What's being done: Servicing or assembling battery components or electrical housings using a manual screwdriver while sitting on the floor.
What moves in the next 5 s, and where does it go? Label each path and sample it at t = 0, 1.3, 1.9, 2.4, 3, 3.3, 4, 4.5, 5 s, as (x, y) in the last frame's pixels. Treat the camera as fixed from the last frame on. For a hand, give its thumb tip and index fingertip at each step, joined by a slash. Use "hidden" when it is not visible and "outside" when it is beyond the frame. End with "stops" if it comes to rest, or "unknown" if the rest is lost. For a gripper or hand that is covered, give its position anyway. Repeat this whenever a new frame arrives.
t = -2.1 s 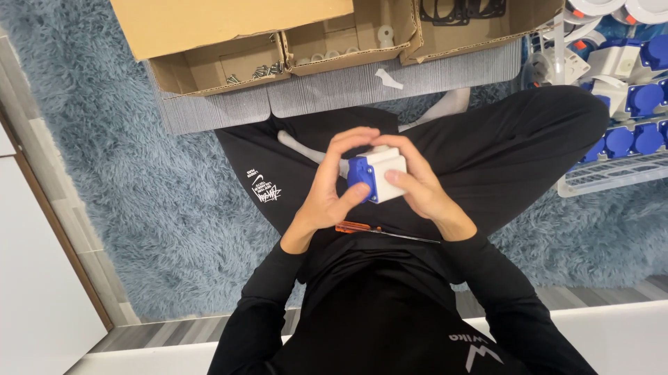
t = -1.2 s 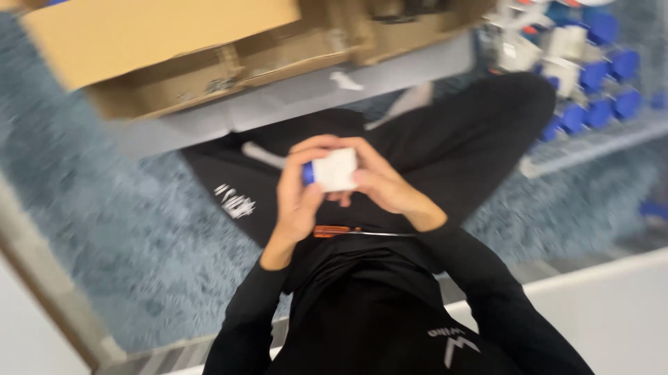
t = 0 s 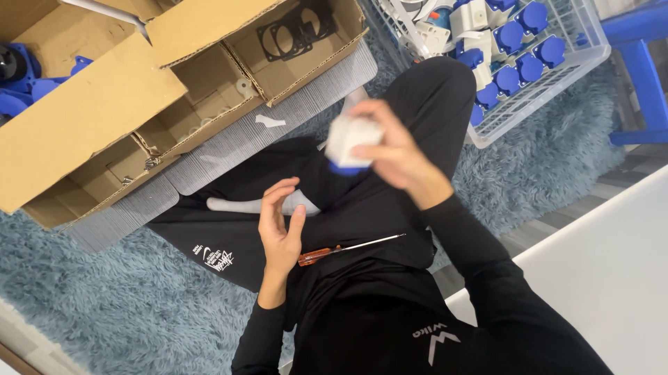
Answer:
blue socket insert with black terminal core: hidden hidden hidden hidden (71, 48) (114, 86) (218, 177) (224, 163) (200, 162)
left hand: (304, 203)/(296, 188) (33, 139)/outside (130, 53)/(110, 12) (132, 34)/(123, 19) (94, 56)/(77, 32) unknown
right hand: (354, 151)/(355, 108) (416, 54)/(427, 40) (404, 62)/(416, 50) (397, 64)/(410, 55) (395, 64)/(406, 54) (408, 53)/(413, 39) (291, 49)/(301, 37) (330, 54)/(319, 37) (281, 157)/(291, 133)

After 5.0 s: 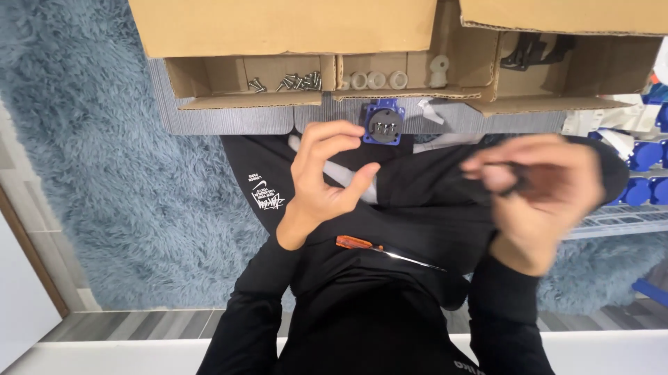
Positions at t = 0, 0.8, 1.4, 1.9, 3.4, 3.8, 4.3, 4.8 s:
blue socket insert with black terminal core: (384, 123) (384, 123) (386, 121) (387, 122) (387, 125) (388, 128) (412, 154) (411, 176)
black rubber gasket: (507, 179) (389, 128) (387, 123) (387, 123) (387, 126) (387, 128) (410, 154) (409, 177)
left hand: (377, 163)/(356, 142) (372, 141)/(381, 140) (372, 138)/(380, 137) (371, 135)/(381, 133) (374, 144)/(375, 144) (394, 143)/(381, 106) (409, 165)/(410, 133) (411, 198)/(397, 150)
right hand: (488, 170)/(528, 159) (406, 146)/(412, 127) (398, 141)/(400, 134) (400, 132)/(401, 129) (406, 137)/(399, 140) (409, 142)/(405, 139) (430, 142)/(428, 135) (431, 164)/(431, 165)

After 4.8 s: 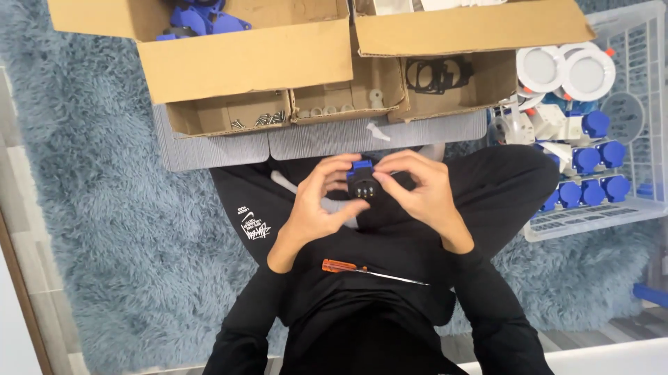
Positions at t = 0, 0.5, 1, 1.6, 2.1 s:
blue socket insert with black terminal core: (362, 183) (352, 193) (351, 187) (347, 186) (336, 191)
black rubber gasket: (362, 185) (353, 194) (352, 187) (349, 185) (339, 191)
left hand: (368, 203)/(350, 165) (342, 191)/(340, 190) (339, 183)/(338, 186) (335, 180)/(332, 184) (329, 192)/(333, 170)
right hand: (379, 173)/(378, 173) (366, 177)/(364, 177) outside outside (500, 203)/(463, 140)

